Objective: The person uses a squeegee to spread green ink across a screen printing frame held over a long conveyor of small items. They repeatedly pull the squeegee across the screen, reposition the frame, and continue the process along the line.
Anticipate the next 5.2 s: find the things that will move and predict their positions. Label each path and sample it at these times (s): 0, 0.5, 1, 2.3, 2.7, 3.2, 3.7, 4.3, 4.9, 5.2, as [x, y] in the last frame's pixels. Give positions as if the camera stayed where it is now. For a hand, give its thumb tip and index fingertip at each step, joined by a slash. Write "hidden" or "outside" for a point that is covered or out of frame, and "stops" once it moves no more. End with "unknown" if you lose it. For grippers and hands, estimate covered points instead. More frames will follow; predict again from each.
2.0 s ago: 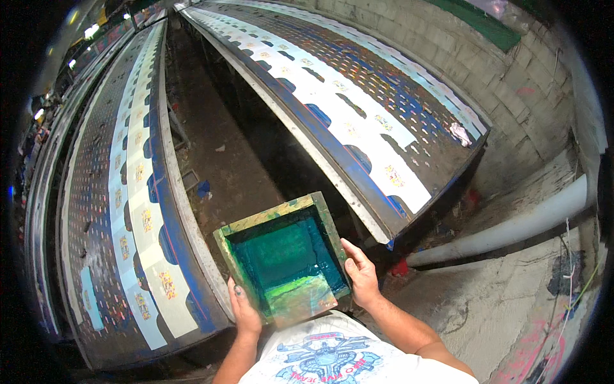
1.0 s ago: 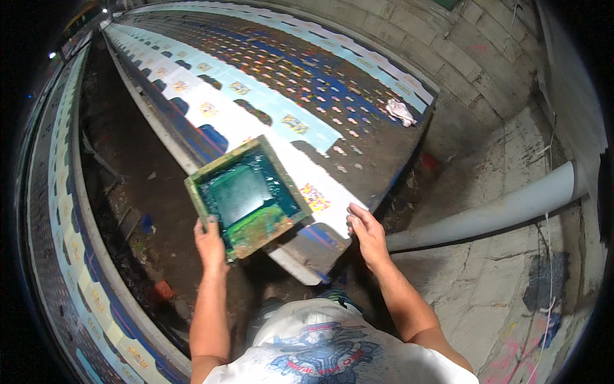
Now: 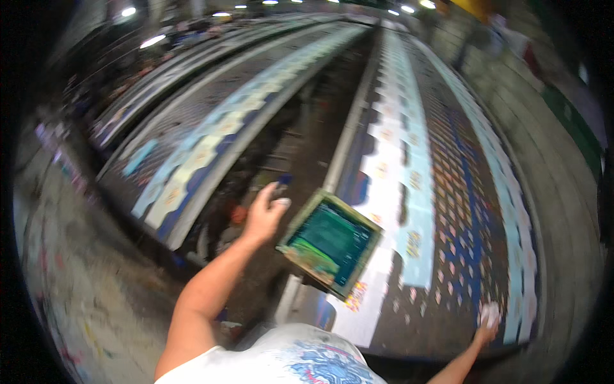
wooden screen printing frame with green ink: [330, 242] [330, 242] [330, 242] [330, 242] [330, 242] [330, 242] [330, 242] [310, 229] [222, 188] [186, 183]
ink-stained wooden squeegee: [311, 259] [311, 259] [311, 259] [311, 259] [311, 259] [311, 259] [311, 259] [292, 259] [210, 223] [183, 216]
crumpled white rag: [490, 314] [436, 274] [359, 290] [206, 247] [212, 243] [205, 250] [246, 283] [379, 317] hidden hidden
left hand: [283, 205]/[272, 186] [372, 279]/[392, 243] [335, 306]/[358, 291] [168, 194]/[164, 157] [130, 135]/[139, 134] [160, 148]/[161, 139] [276, 218]/[276, 200] [287, 235]/[286, 207] [205, 205]/[211, 190] [180, 208]/[178, 195]
right hand: [486, 313]/[494, 311] [431, 286]/[446, 267] [372, 277]/[379, 260] [197, 235]/[204, 226] [201, 238]/[205, 228] [196, 248]/[191, 235] [224, 272]/[229, 271] [397, 321]/[401, 313] [280, 210]/[282, 198] [219, 206]/[210, 199]

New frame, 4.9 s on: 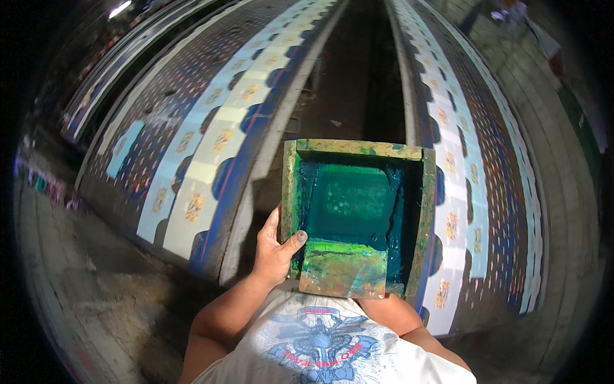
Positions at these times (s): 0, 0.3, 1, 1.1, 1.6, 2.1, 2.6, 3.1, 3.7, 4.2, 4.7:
wooden screen printing frame with green ink: [356, 217] [266, 202] [166, 259] [161, 274] [173, 262] [188, 221] [196, 217] [201, 214] [196, 219] [197, 218] [197, 213]
ink-stained wooden squeegee: [343, 270] [271, 257] [200, 277] [194, 285] [203, 277] [218, 229] [228, 222] [224, 221] [211, 229] [212, 229] [220, 226]
crumpled white rag: hidden hidden [203, 71] [159, 92] [145, 146] stops
left hand: [309, 233]/[296, 200] [246, 232]/[228, 205] [172, 301]/[162, 307] [169, 310]/[160, 315] [185, 306]/[173, 313] [199, 253]/[175, 252] [208, 248]/[185, 249] [209, 250]/[186, 251] [202, 258]/[184, 259] [198, 260]/[184, 258] [199, 252]/[187, 251]
right hand: [402, 226]/[389, 203] [336, 235]/[301, 216] [192, 65]/[186, 60] [154, 91]/[152, 75] [212, 224]/[202, 222] [227, 180]/[225, 180] [231, 176]/[230, 177] [233, 187]/[224, 183] [224, 222]/[204, 226] [222, 219]/[209, 226] [229, 216]/[216, 221]

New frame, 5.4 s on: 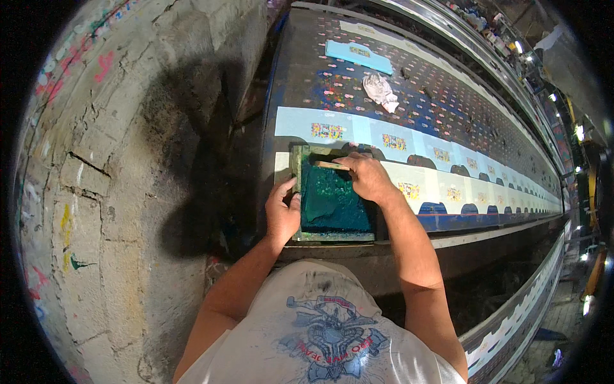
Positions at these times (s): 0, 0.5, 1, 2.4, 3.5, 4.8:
wooden screen printing frame with green ink: [334, 193] [334, 194] [336, 191] [405, 194] [401, 199] [444, 199]
ink-stained wooden squeegee: [336, 165] [331, 223] [335, 230] [411, 223] [405, 211] [440, 227]
left hand: [295, 195]/[294, 178] [293, 197]/[292, 180] [296, 206]/[300, 184] [357, 205]/[360, 189] [368, 202]/[369, 190] [416, 208]/[422, 196]
right hand: [355, 174]/[337, 161] [347, 230]/[330, 216] [355, 237]/[351, 226] [424, 229]/[421, 223] [423, 215]/[412, 207] [465, 229]/[463, 220]

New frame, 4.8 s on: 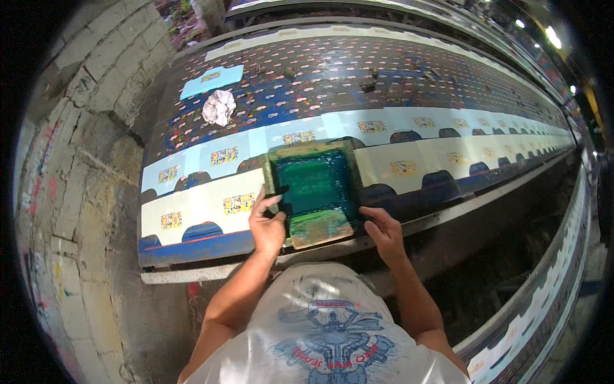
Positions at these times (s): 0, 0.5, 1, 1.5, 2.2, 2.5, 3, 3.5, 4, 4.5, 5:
wooden screen printing frame with green ink: [313, 191] [330, 188] [324, 189] [324, 180] [322, 187] [327, 183] [326, 183] [328, 183] [325, 185] [388, 170] [407, 172]
ink-stained wooden squeegee: [319, 228] [330, 224] [331, 224] [324, 205] [319, 190] [324, 217] [324, 218] [326, 218] [326, 221] [394, 203] [415, 200]
left hand: [279, 213]/[277, 196] [292, 214]/[286, 195] [292, 215]/[287, 198] [282, 198]/[277, 186] [287, 203]/[285, 189] [287, 205]/[287, 190] [284, 205]/[289, 189] [296, 206]/[289, 186] [294, 213]/[292, 193] [351, 199]/[354, 181] [372, 198]/[369, 179]
right hand: [364, 223]/[361, 210] [385, 222]/[382, 208] [349, 237]/[338, 226] [340, 205]/[330, 202] [336, 194]/[318, 185] [345, 224]/[325, 214] [346, 224]/[326, 213] [346, 226]/[328, 211] [345, 227]/[331, 216] [409, 209]/[408, 199] [432, 203]/[430, 197]

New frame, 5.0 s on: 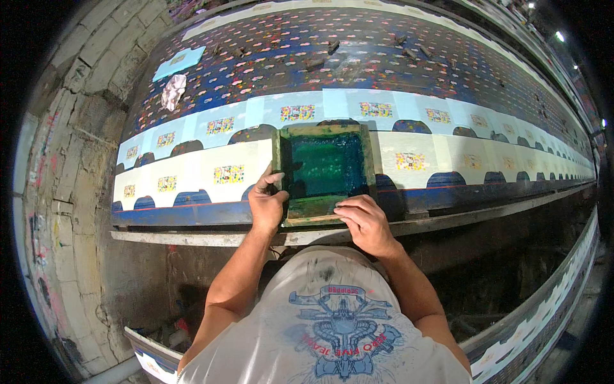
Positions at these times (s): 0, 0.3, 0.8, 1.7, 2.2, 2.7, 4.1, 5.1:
wooden screen printing frame with green ink: [323, 173] [324, 172] [320, 171] [329, 173] [324, 172] [382, 167] [398, 170] [409, 171]
ink-stained wooden squeegee: [316, 210] [314, 208] [308, 209] [315, 201] [321, 202] [385, 200] [407, 204] [412, 199]
left hand: [285, 195]/[283, 175] [284, 195]/[280, 176] [277, 184]/[277, 170] [284, 186]/[283, 173] [284, 196]/[282, 174] [340, 189]/[342, 175] [362, 185]/[361, 170] [372, 184]/[370, 168]
right hand: [343, 217]/[338, 210] [344, 217]/[336, 209] [338, 210]/[325, 201] [343, 205]/[323, 195] [344, 208]/[347, 196] [406, 206]/[413, 195] [425, 205]/[421, 201] [431, 207]/[415, 194]

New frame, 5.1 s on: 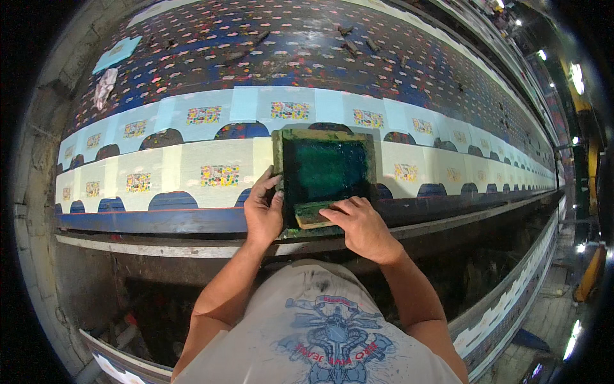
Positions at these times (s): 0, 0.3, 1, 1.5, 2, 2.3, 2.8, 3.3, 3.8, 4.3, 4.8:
wooden screen printing frame with green ink: [324, 180] [323, 177] [398, 176] [400, 178] [393, 179] [388, 176] [387, 172] [389, 178] [395, 177] [393, 173] [445, 181]
ink-stained wooden squeegee: [319, 215] [323, 215] [401, 209] [404, 210] [410, 211] [404, 212] [394, 190] [392, 154] [394, 197] [404, 211] [448, 209]
left hand: [280, 193]/[278, 176] [282, 202]/[282, 180] [361, 195]/[367, 182] [360, 196]/[363, 185] [363, 198]/[365, 189] [357, 199]/[356, 187] [357, 194]/[357, 168] [361, 196]/[358, 167] [362, 186]/[359, 172] [358, 196]/[359, 176] [415, 193]/[420, 183]
right hand: [344, 224]/[324, 209] [342, 224]/[340, 213] [413, 216]/[422, 209] [417, 217]/[426, 210] [424, 218]/[427, 211] [411, 219]/[406, 211] [407, 195]/[397, 188] [402, 161]/[392, 149] [403, 206]/[394, 193] [410, 222]/[407, 211] [455, 215]/[456, 208]

